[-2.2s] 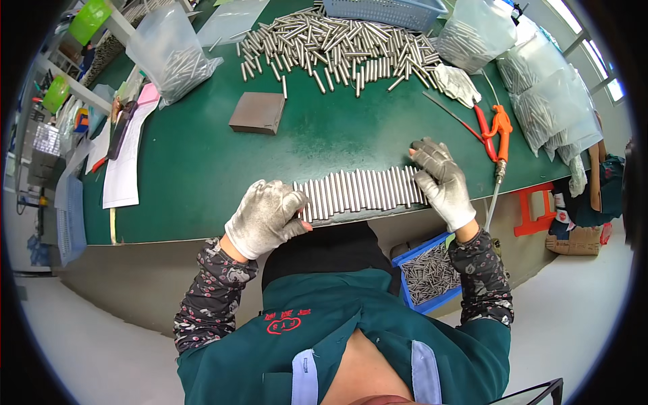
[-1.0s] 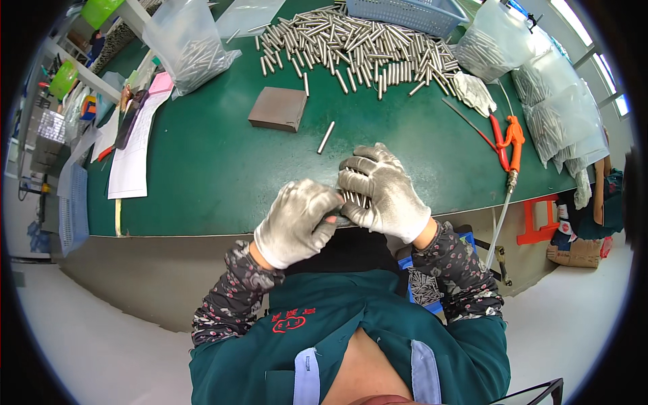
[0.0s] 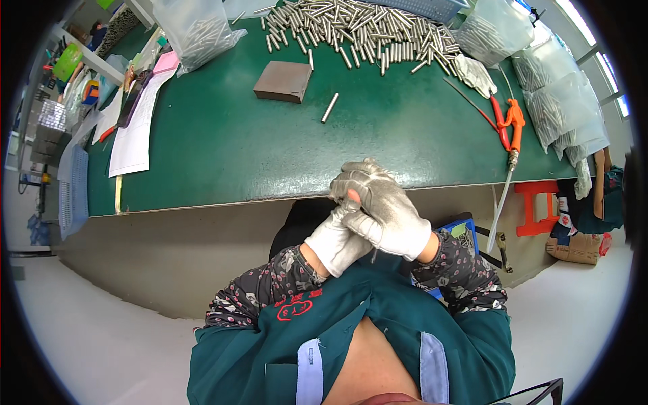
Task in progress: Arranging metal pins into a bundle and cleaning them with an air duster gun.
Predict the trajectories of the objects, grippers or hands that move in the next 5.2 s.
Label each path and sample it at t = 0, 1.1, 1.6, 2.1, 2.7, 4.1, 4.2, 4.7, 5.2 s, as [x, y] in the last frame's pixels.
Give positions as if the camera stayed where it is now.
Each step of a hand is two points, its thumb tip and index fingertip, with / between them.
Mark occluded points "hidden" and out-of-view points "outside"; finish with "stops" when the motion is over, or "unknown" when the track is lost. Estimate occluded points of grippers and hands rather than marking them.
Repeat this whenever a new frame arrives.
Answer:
bundle of metal pins: [356, 198] [331, 211] [331, 116] [311, 104] [316, 109] [320, 122] [323, 124] [327, 135] [321, 134]
left hand: [349, 193]/[380, 186] [345, 214]/[352, 188] [335, 104]/[343, 102] [310, 102]/[322, 96] [327, 103]/[327, 92] [339, 155]/[332, 102] [342, 156]/[333, 96] [349, 165]/[323, 84] [343, 160]/[328, 93]
right hand: [340, 221]/[340, 197] [321, 260]/[307, 227] [351, 80]/[322, 65] [324, 90]/[324, 48] [335, 86]/[336, 81] [336, 135]/[335, 116] [335, 136]/[334, 117] [336, 142]/[332, 116] [333, 141]/[330, 114]

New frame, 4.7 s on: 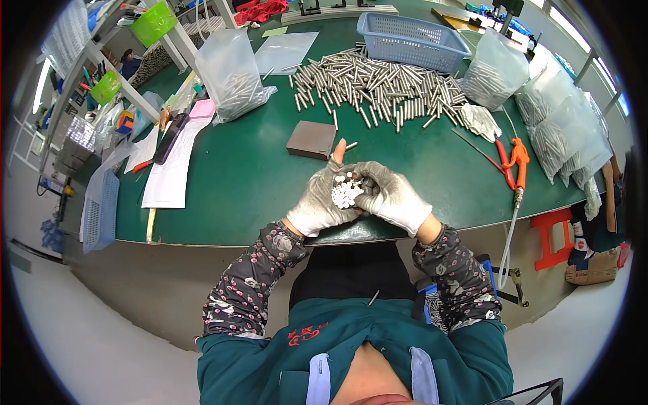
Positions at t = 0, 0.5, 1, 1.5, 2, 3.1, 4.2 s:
single metal pin: [347, 148] [347, 148] [347, 148] [347, 148] [347, 148] [361, 161] hidden
left hand: [366, 216]/[343, 143] [361, 212]/[348, 152] [359, 209]/[351, 148] [359, 206]/[354, 144] [355, 205]/[354, 152] [355, 210]/[356, 154] [352, 207]/[344, 172]
right hand: [355, 196]/[351, 172] [352, 195]/[350, 170] [370, 192]/[359, 163] [370, 198]/[364, 165] [363, 292]/[361, 289] [365, 154]/[358, 150] [352, 196]/[350, 178]

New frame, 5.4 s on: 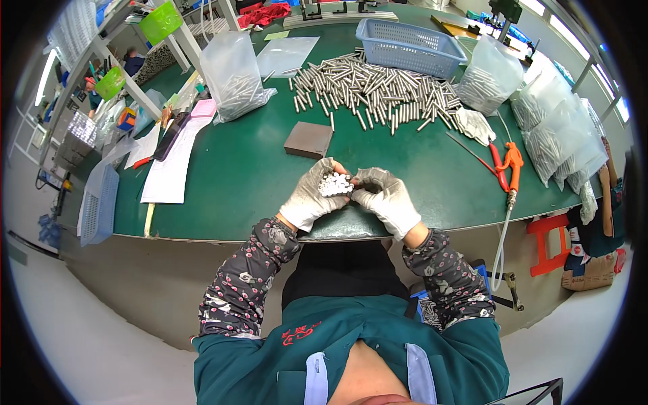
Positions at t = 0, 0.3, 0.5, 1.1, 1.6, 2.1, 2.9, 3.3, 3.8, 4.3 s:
right hand: [353, 196]/[354, 181] [351, 189]/[354, 175] [350, 190]/[352, 180] [349, 196]/[353, 183] [350, 196]/[353, 183] [354, 193]/[353, 186] [355, 190]/[355, 181] stops

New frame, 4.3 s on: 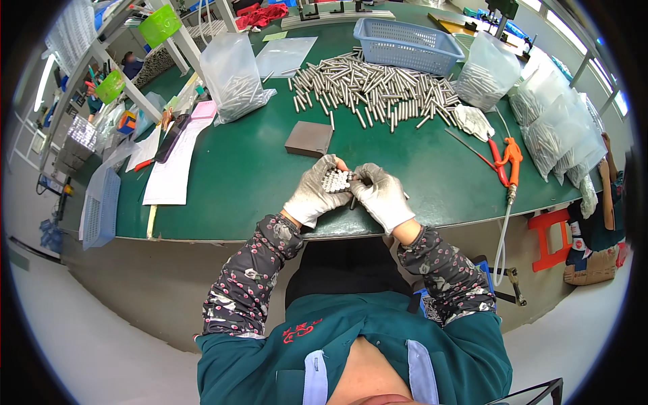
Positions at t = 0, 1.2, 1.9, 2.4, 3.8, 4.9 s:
left hand: [352, 200]/[345, 171] [350, 195]/[342, 167] [351, 198]/[344, 168] [351, 199]/[344, 168] [351, 198]/[346, 171] [352, 200]/[335, 137]
right hand: [353, 182]/[354, 176] [349, 182]/[351, 183] [350, 182]/[353, 184] [351, 183]/[353, 185] [382, 192]/[382, 189] [354, 179]/[351, 172]

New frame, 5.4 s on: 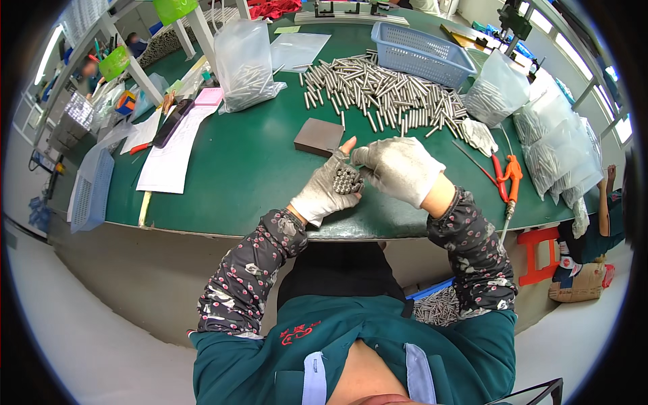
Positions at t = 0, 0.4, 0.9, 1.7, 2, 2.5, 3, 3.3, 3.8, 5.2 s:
single metal pin: [358, 174] [365, 170] [399, 179] [425, 173] stops
left hand: [361, 202]/[352, 140] [360, 202]/[350, 139] [358, 203]/[349, 141] [355, 204]/[330, 133] [352, 207]/[330, 132] [356, 207]/[342, 137] [353, 206]/[349, 141] [356, 203]/[347, 136] [354, 204]/[347, 137] [347, 209]/[336, 140]
right hand: [366, 173]/[362, 163] [384, 161]/[380, 159] [402, 171]/[395, 166] [355, 189]/[356, 173] [353, 190]/[353, 172] [361, 187]/[358, 172] [361, 177]/[357, 168] [352, 176]/[350, 170] [357, 169]/[361, 162] [347, 193]/[344, 170]

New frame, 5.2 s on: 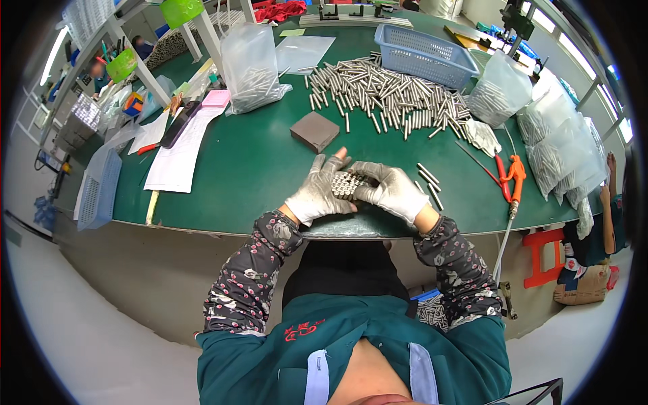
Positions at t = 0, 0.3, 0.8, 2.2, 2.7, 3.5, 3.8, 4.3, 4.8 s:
single metal pin: hidden hidden hidden hidden hidden hidden hidden [347, 168] [366, 167]
left hand: [352, 209]/[341, 142] [357, 209]/[354, 152] [357, 210]/[347, 142] [356, 210]/[340, 141] [358, 208]/[336, 139] [354, 210]/[336, 140] [358, 205]/[339, 136] [358, 205]/[356, 153] [356, 207]/[347, 145]
right hand: [351, 193]/[349, 171] [350, 194]/[351, 173] [352, 194]/[352, 175] [403, 174]/[403, 172] [338, 173]/[342, 172] [380, 173]/[378, 171] [342, 181]/[341, 172] [349, 170]/[349, 163] [382, 159]/[385, 154]

